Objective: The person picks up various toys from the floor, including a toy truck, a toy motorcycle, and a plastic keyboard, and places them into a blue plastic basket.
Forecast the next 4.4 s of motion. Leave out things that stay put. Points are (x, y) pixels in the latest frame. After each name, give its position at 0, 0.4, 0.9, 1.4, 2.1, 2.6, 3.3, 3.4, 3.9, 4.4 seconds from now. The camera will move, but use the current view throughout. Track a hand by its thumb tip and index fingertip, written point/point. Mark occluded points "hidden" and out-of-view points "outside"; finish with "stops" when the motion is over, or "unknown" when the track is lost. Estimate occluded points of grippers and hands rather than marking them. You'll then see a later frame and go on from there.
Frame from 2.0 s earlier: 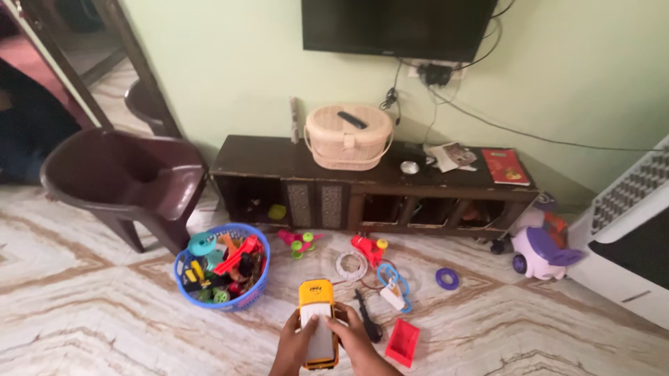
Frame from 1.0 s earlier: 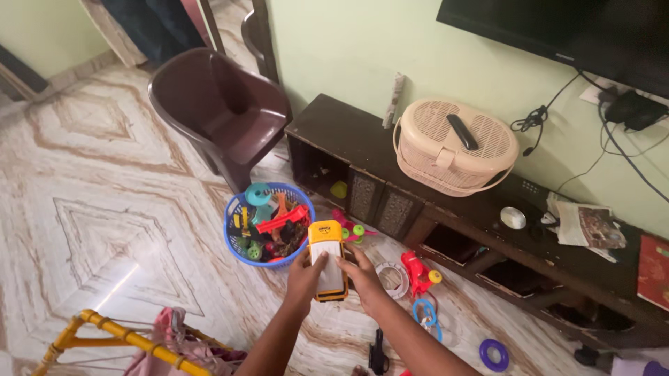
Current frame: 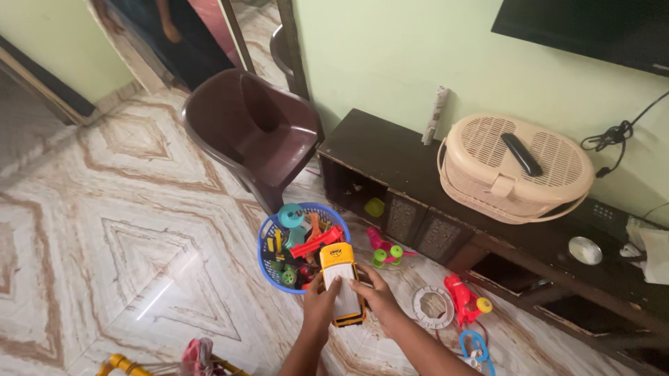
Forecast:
yellow toy bus with white roof: (342, 282) (327, 261) (307, 249) (299, 238) (296, 243) (296, 247) (290, 243) stops
left hand: (338, 279)/(332, 272) (323, 258)/(316, 254) (305, 248)/(298, 245) (297, 237)/(293, 234) (293, 237)/(289, 238) (293, 243)/(289, 241) (286, 256)/(281, 251) (292, 274)/(290, 271) (360, 352)/(360, 357) outside
right hand: (352, 281)/(355, 266) (334, 257)/(338, 247) (312, 248)/(318, 243) (307, 238)/(310, 235) (302, 241)/(304, 238) (301, 249)/(303, 244) (309, 256)/(313, 254) (318, 262)/(320, 261) (389, 357)/(391, 354) outside

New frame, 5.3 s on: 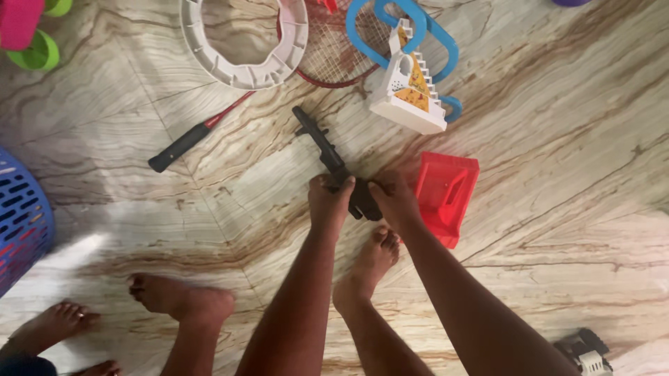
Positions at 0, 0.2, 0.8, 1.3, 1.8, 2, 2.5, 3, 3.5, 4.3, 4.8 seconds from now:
black toy gun: (337, 167) (336, 163) (333, 161) (285, 148) outside outside outside outside outside outside outside
left hand: (352, 178)/(334, 179) (350, 178)/(337, 179) (338, 183)/(325, 177) (268, 197)/(254, 168) outside outside outside outside outside outside (98, 310)/(93, 294)
right hand: (371, 184)/(380, 177) (367, 190)/(376, 178) (362, 199)/(367, 185) (317, 216)/(321, 194) outside/(44, 318) outside outside outside outside outside (70, 304)/(85, 268)

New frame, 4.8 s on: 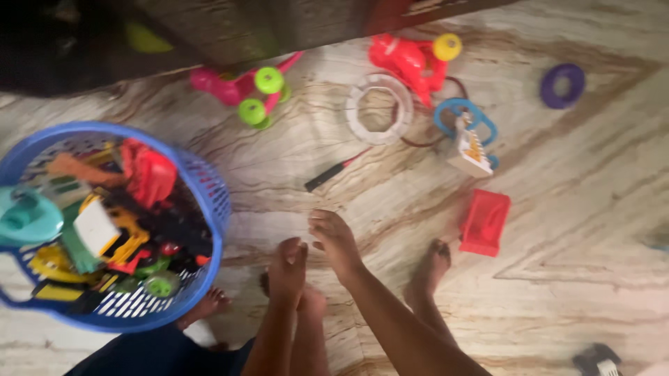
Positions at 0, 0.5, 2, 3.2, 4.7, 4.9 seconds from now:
red plastic toy tray: (484, 221) (484, 221) (489, 216) (502, 196) (187, 207) (153, 221)
left hand: (303, 247)/(295, 240) (423, 213)/(411, 210) (485, 215)/(479, 213) (492, 190)/(485, 188) (164, 228)/(175, 208) (139, 246)/(150, 228)
right hand: (313, 228)/(314, 214) (487, 228)/(486, 217) (503, 223)/(499, 218) (512, 208)/(508, 197) (228, 202)/(228, 182) (197, 215)/(197, 196)

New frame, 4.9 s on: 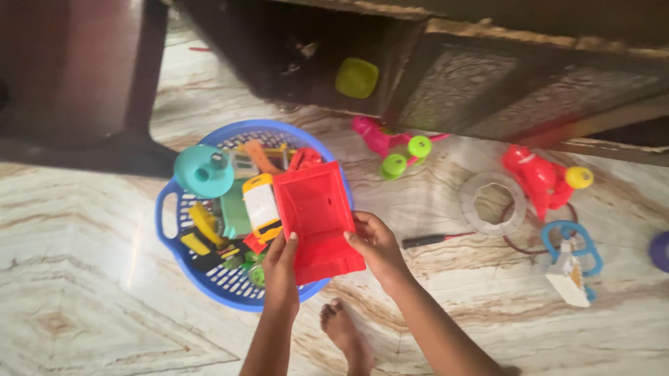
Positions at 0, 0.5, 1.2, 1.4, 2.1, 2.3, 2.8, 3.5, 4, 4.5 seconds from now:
red plastic toy tray: (318, 221) (251, 259) (246, 273) (248, 272) (244, 272) (238, 270) (233, 261) stops
white stair toy with blue slide track: (571, 265) (571, 265) (571, 265) (571, 265) (571, 265) (571, 265) (571, 265) (571, 265) (571, 265) (576, 290)
left hand: (293, 236)/(300, 224) (232, 279)/(234, 265) (233, 293)/(237, 283) (238, 293)/(240, 282) (235, 299)/(232, 292) (234, 303)/(225, 299) (342, 305)/(340, 295) (521, 310)/(516, 307) (550, 293)/(526, 283) (572, 296)/(548, 290)
right hand: (348, 234)/(349, 217) (272, 263)/(271, 241) (263, 275)/(260, 251) (265, 275)/(262, 250) (270, 282)/(275, 251) (277, 285)/(282, 252) (387, 283)/(384, 267) (621, 351)/(609, 340) (577, 333)/(564, 329) (589, 326)/(562, 318)

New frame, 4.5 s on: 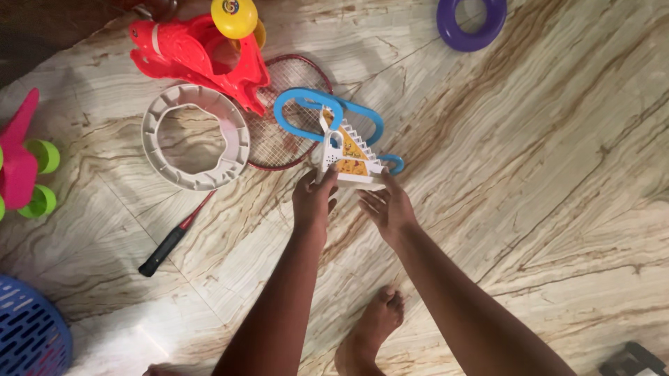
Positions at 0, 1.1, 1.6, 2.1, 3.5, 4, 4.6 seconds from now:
white stair toy with blue slide track: (343, 146) (276, 201) (73, 354) outside outside outside outside
left hand: (333, 169)/(325, 170) (272, 232)/(270, 213) (131, 363)/(140, 320) outside outside outside outside
right hand: (390, 170)/(372, 177) (346, 209)/(339, 201) (230, 299)/(235, 269) outside outside outside outside

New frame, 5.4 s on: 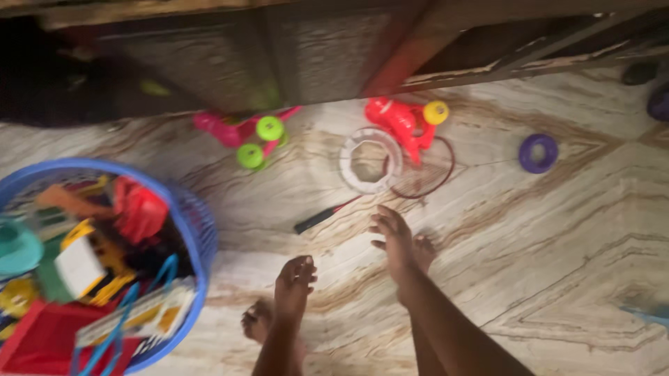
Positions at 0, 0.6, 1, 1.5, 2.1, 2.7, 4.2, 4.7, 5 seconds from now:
red animal toy with yellow wheels: (403, 124) (403, 124) (403, 124) (401, 125) (399, 126) (384, 132) (146, 197) (66, 222) (52, 221)
left hand: (309, 261)/(309, 259) (396, 154)/(377, 147) (411, 142)/(383, 135) (417, 139)/(393, 129) (414, 146)/(390, 135) (397, 157)/(372, 143) (160, 233)/(134, 227) (67, 255)/(52, 255) (57, 251)/(40, 250)
right hand: (378, 219)/(380, 209) (447, 143)/(450, 137) (440, 137)/(443, 132) (436, 134)/(435, 127) (433, 134)/(433, 128) (420, 144)/(420, 138) (182, 205)/(186, 179) (92, 229)/(110, 209) (66, 245)/(98, 214)

